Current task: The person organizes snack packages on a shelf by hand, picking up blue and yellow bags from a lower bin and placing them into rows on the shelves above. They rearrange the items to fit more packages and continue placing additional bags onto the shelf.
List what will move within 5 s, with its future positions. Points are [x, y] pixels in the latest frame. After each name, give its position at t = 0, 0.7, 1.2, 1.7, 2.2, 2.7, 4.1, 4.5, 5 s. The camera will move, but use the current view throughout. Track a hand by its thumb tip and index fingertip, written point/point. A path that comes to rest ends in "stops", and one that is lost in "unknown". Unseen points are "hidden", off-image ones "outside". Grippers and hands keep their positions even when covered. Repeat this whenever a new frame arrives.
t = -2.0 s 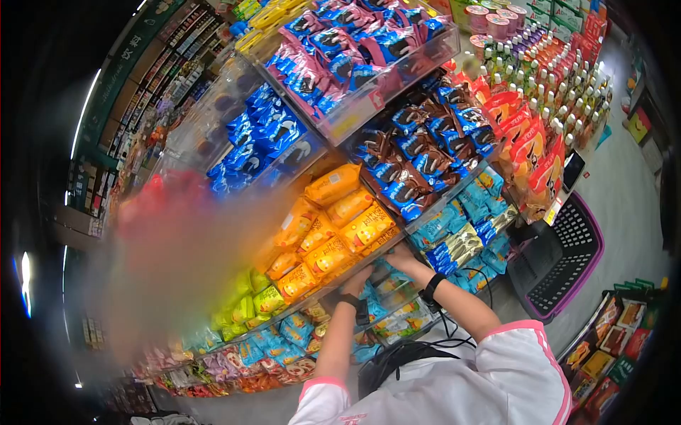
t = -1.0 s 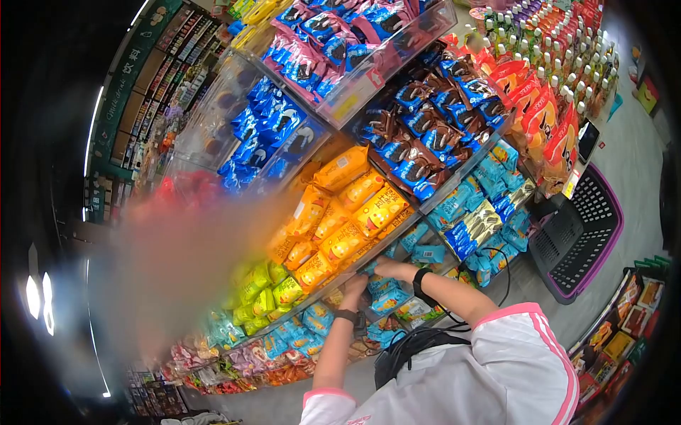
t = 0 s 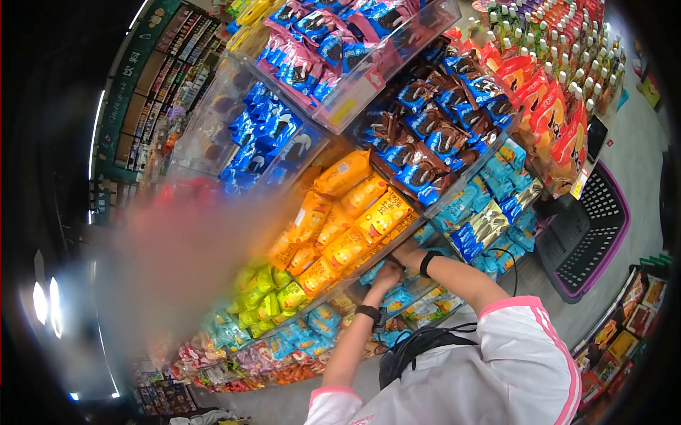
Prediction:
light blue and yellow snack bag: [434, 255] [434, 255] [434, 255] [434, 255] [434, 255] [434, 255] [413, 271] [400, 272] [397, 273]
light blue and yellow snack bag: [373, 273] [375, 273] [375, 273] [389, 273] [386, 274] [380, 273] [374, 275] stops
left hand: [401, 268]/[400, 267] [405, 277]/[408, 272] [384, 282]/[386, 276] [378, 283]/[382, 266] [371, 280]/[371, 267] [380, 287]/[373, 265] [382, 298]/[383, 292] [378, 298]/[382, 290] [378, 307]/[385, 298]
right hand: [391, 250]/[389, 242] [391, 254]/[389, 249] [396, 269]/[408, 259] [396, 265]/[409, 250] [389, 276]/[398, 268] [382, 289]/[389, 272] [428, 271]/[416, 255] [411, 278]/[400, 254] [406, 266]/[408, 253]

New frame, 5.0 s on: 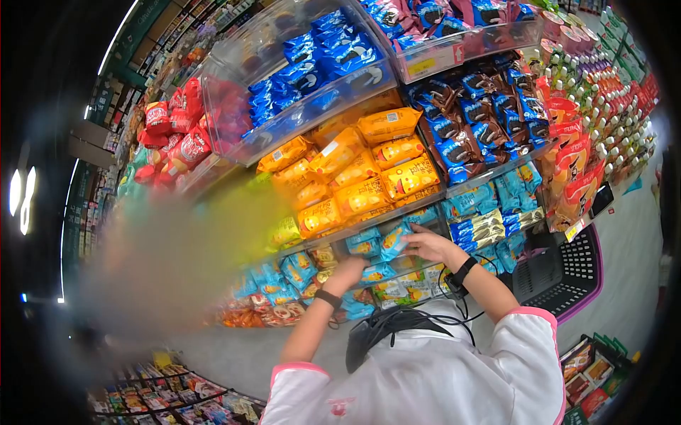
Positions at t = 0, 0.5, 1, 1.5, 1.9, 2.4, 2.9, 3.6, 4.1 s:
light blue and yellow snack bag: [395, 241] [392, 244] [381, 250] [380, 251] [376, 258] [372, 262] hidden hidden hidden
light blue and yellow snack bag: [363, 239] [363, 239] [363, 239] [363, 239] [363, 239] [371, 236] stops
left hand: [359, 271]/[368, 265] [360, 279]/[368, 265] [359, 280]/[366, 267] [360, 281]/[367, 267] [355, 278]/[357, 277] [368, 242]/[362, 233] [372, 241]/[370, 240] [372, 234]/[372, 230] [364, 234]/[364, 227]
right hand: [405, 237]/[407, 227] [393, 239]/[393, 231] [380, 247]/[375, 242] [388, 242]/[385, 239] [382, 251]/[381, 249] [375, 255]/[379, 247] [378, 262]/[371, 257] [376, 265]/[361, 259] [382, 264]/[370, 258]

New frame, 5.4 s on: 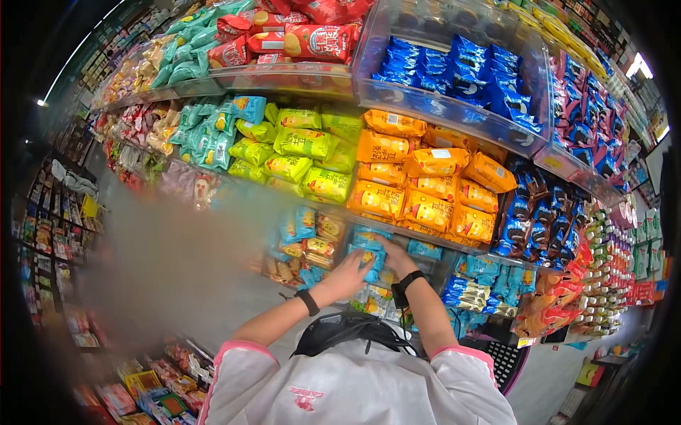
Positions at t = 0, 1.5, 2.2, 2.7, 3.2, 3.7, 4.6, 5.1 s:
left hand: [363, 282]/[372, 258] [364, 287]/[375, 257] [352, 280]/[372, 267] [347, 281]/[367, 268] [310, 303]/[324, 291] [250, 336]/[250, 331] [269, 337]/[268, 333] [288, 358]/[287, 354]
right hand: [375, 234]/[369, 236] [383, 236]/[389, 230] [445, 389]/[450, 387] [327, 410]/[330, 412] [359, 394]/[359, 394] [367, 386]/[371, 387] [394, 340]/[395, 338] [378, 269]/[384, 262]

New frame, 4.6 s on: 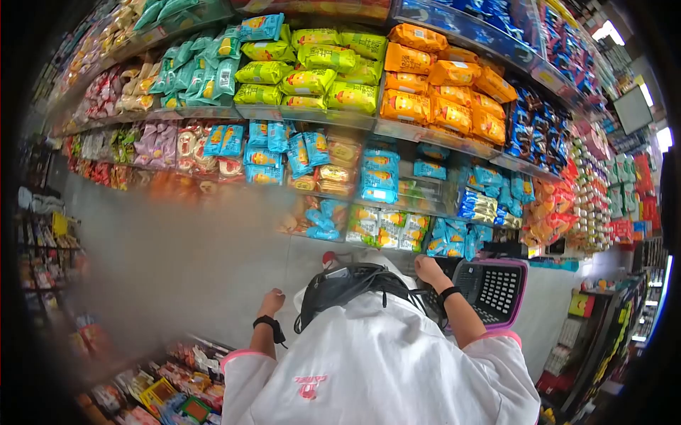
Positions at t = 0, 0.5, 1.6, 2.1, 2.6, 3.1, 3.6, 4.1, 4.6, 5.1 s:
light blue snack bag with white label: [378, 195] [378, 195] [386, 211] [356, 244] [312, 284] [316, 276] [318, 290] stops
light blue and yellow snack bag: [379, 182] [379, 182] [379, 182] [379, 182] [416, 170] [430, 182] stops
left hand: [283, 296]/[280, 292] [312, 313]/[308, 309] [378, 229]/[380, 197] [360, 258]/[345, 246] [323, 294]/[307, 290] [326, 287]/[310, 283] [328, 301]/[312, 299] stops
right hand: [418, 265]/[417, 264] [400, 186]/[403, 179] [410, 206]/[412, 207] [391, 192]/[393, 176] [420, 185]/[426, 167] [396, 190]/[391, 182] [377, 195]/[380, 180] [384, 198]/[378, 179] [384, 180]/[383, 177] [390, 189]/[384, 182]

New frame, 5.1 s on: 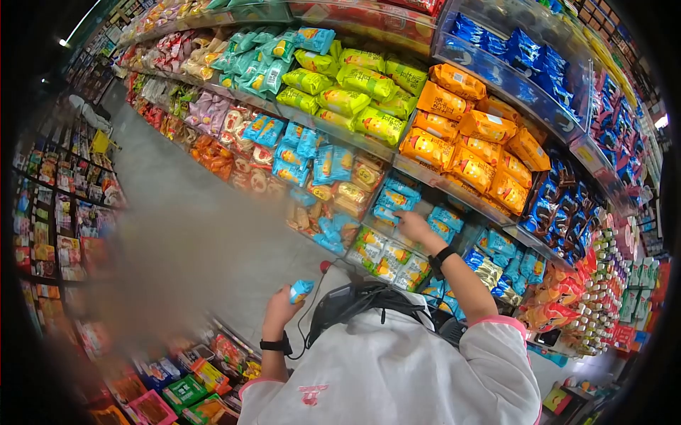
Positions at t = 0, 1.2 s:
light blue and yellow snack bag: [441, 229] [386, 219]
right hand: [399, 225]/[396, 216] [389, 235]/[396, 214]

